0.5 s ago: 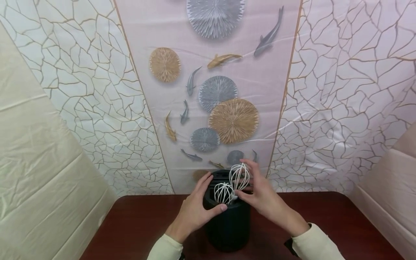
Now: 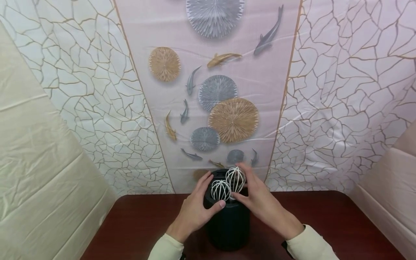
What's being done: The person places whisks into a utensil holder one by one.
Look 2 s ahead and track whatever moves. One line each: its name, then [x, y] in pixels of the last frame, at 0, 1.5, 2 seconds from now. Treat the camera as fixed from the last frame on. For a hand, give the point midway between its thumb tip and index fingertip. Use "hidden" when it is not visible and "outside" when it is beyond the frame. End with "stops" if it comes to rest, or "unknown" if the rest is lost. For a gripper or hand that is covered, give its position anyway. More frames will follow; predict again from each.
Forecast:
white wire whisk: [235, 181] [232, 191] [232, 192]
right hand: [237, 178] [232, 187] [231, 189]

